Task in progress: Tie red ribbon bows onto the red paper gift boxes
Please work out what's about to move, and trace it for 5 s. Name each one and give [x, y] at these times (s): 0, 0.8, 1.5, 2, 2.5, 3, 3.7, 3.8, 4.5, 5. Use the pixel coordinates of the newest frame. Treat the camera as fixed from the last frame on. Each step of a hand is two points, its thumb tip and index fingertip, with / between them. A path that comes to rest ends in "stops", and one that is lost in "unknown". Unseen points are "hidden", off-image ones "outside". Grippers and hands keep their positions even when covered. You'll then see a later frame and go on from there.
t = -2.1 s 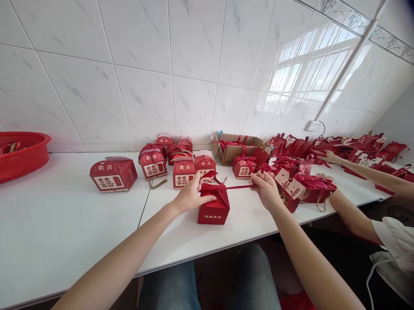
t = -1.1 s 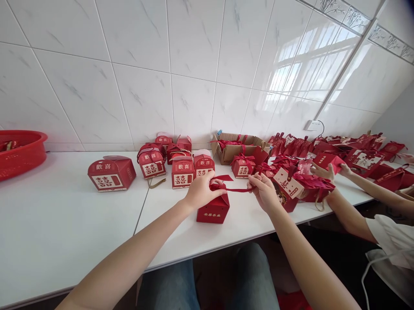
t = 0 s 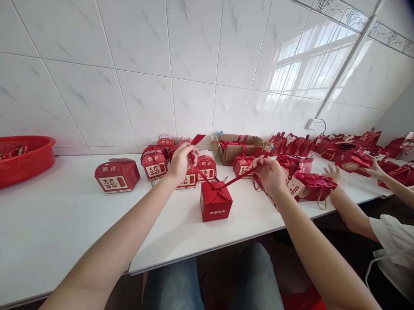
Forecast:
red satin ribbon: [217, 189] [220, 185] [221, 181] [221, 186] [221, 188] [216, 186] [217, 185] [217, 186] [217, 187] [219, 184]
left hand: [195, 148]/[193, 153] [228, 163]/[222, 162] [223, 193]/[218, 193] [222, 193]/[218, 191] [221, 194]/[219, 192] [205, 192]/[201, 188] [174, 180]/[170, 186] [170, 177]/[167, 182] [166, 173]/[162, 177] [214, 130]/[212, 134]
right hand: [262, 157]/[262, 165] [229, 134]/[223, 139] [240, 132]/[235, 138] [269, 157]/[266, 159] [273, 169]/[271, 170] [266, 158]/[263, 159] [270, 173]/[269, 173] [269, 175]/[269, 176] [276, 184]/[275, 187] [236, 130]/[232, 136]

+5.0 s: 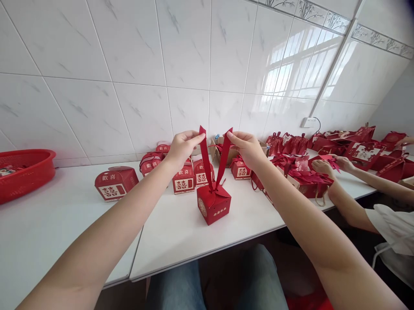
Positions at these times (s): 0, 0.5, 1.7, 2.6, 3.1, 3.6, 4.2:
square red paper gift box: [214, 204] [214, 203] [213, 192] [212, 202] [214, 203] [215, 209] [215, 208]
red satin ribbon: [214, 185] [215, 183] [213, 179] [211, 189] [215, 189] [217, 197] [224, 184]
left hand: [207, 134]/[206, 138] [217, 127]/[217, 131] [165, 161]/[159, 162] [157, 186]/[155, 187] [211, 190]/[209, 184] [212, 200]/[213, 192] [221, 188]/[221, 182]
right hand: [228, 133]/[224, 138] [223, 127]/[220, 132] [270, 157]/[272, 158] [274, 194]/[274, 195] [227, 187]/[225, 191] [235, 197]/[234, 200] [231, 185]/[230, 185]

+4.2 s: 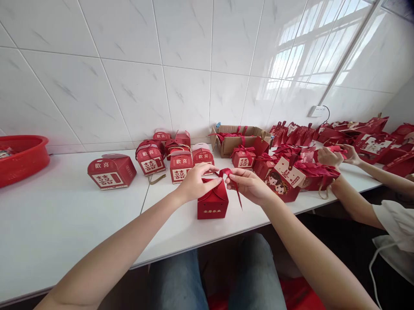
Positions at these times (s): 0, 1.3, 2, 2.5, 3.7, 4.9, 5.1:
red satin ribbon: [223, 175] [215, 182] [213, 176] [210, 180] [211, 181] [210, 184] [211, 185]
left hand: [221, 179]/[220, 173] [200, 180]/[204, 184] [201, 159]/[208, 156] [208, 172]/[203, 180] [211, 186]/[208, 185] [207, 181]/[201, 174] [210, 190]/[210, 188]
right hand: [231, 176]/[230, 176] [217, 183]/[216, 187] [209, 180]/[214, 189] [210, 180]/[214, 188] [211, 182]/[215, 180] [212, 183]/[209, 191] [212, 185]/[209, 190]

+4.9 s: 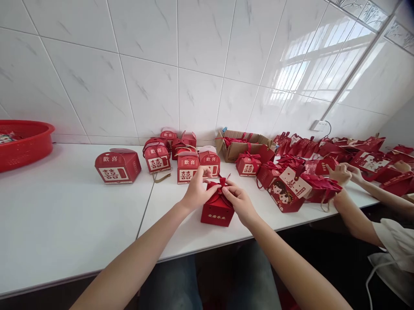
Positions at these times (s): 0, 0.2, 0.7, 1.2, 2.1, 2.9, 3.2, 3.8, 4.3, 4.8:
red satin ribbon: [221, 187] [221, 188] [221, 192] [223, 193] [220, 196] [220, 195] [220, 195] [217, 195] [219, 192] [220, 196]
left hand: [217, 184]/[212, 176] [220, 193]/[219, 191] [218, 192]/[220, 193] [217, 194]/[218, 195] [215, 192]/[219, 190] [214, 192]/[219, 190] [213, 191]/[219, 188] [215, 193]/[220, 193] [218, 193]/[222, 193] [214, 192]/[221, 195]
right hand: [223, 187]/[218, 195] [223, 188]/[218, 193] [231, 194]/[232, 185] [231, 196]/[234, 198] [232, 223]/[234, 227] [227, 214]/[234, 209] [236, 210]/[237, 209] [219, 207]/[214, 203] [226, 201]/[215, 201] [235, 189]/[227, 181]

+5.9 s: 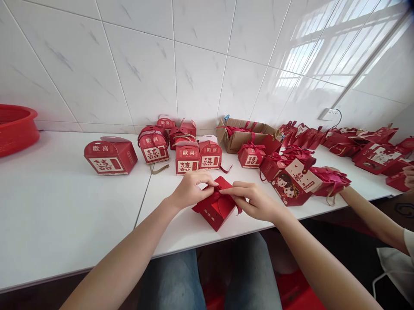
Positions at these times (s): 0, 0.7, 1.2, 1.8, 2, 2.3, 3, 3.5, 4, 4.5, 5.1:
red satin ribbon: [217, 192] [217, 193] [219, 191] [222, 192] [222, 192] [218, 190] [215, 191] [217, 190] [223, 186] [229, 186] [229, 188]
left hand: [213, 185]/[218, 189] [211, 184]/[215, 185] [209, 182]/[209, 188] [220, 185]/[214, 195] [220, 181]/[223, 190] [219, 178]/[216, 187] [217, 180]/[209, 184] [216, 176]/[206, 184] [221, 183]/[221, 177] [228, 191]/[225, 192] [226, 189]/[222, 192]
right hand: [233, 195]/[219, 194] [237, 203]/[216, 198] [238, 195]/[222, 182] [234, 190]/[233, 189] [232, 188]/[233, 186] [231, 192]/[223, 191] [231, 202]/[215, 195] [232, 195]/[223, 182] [232, 178]/[228, 176] [231, 177]/[230, 175] [239, 182]/[240, 176]

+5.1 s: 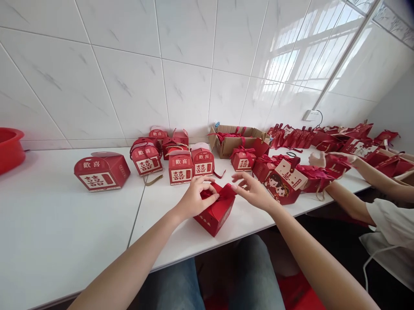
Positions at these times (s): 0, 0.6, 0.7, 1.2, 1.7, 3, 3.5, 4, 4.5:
square red paper gift box: [215, 211] [214, 208] [214, 209] [214, 209] [214, 209] [212, 211] [212, 212] [213, 208] [225, 208]
red satin ribbon: [221, 193] [221, 197] [221, 197] [220, 196] [220, 196] [210, 196] [212, 197] [215, 196] [227, 199]
left hand: [219, 195]/[216, 198] [218, 194]/[215, 197] [218, 194]/[215, 198] [217, 194]/[215, 198] [217, 193]/[216, 197] [196, 206]/[197, 208] [196, 205]/[189, 204] [187, 220]/[181, 200] [209, 229]/[208, 210]
right hand: [230, 186]/[231, 180] [227, 216]/[233, 226] [227, 216]/[233, 226] [226, 219]/[230, 227] [224, 222]/[229, 226] [201, 189]/[206, 189] [203, 188]/[207, 189] [250, 201]/[246, 186] [225, 228]/[246, 197]

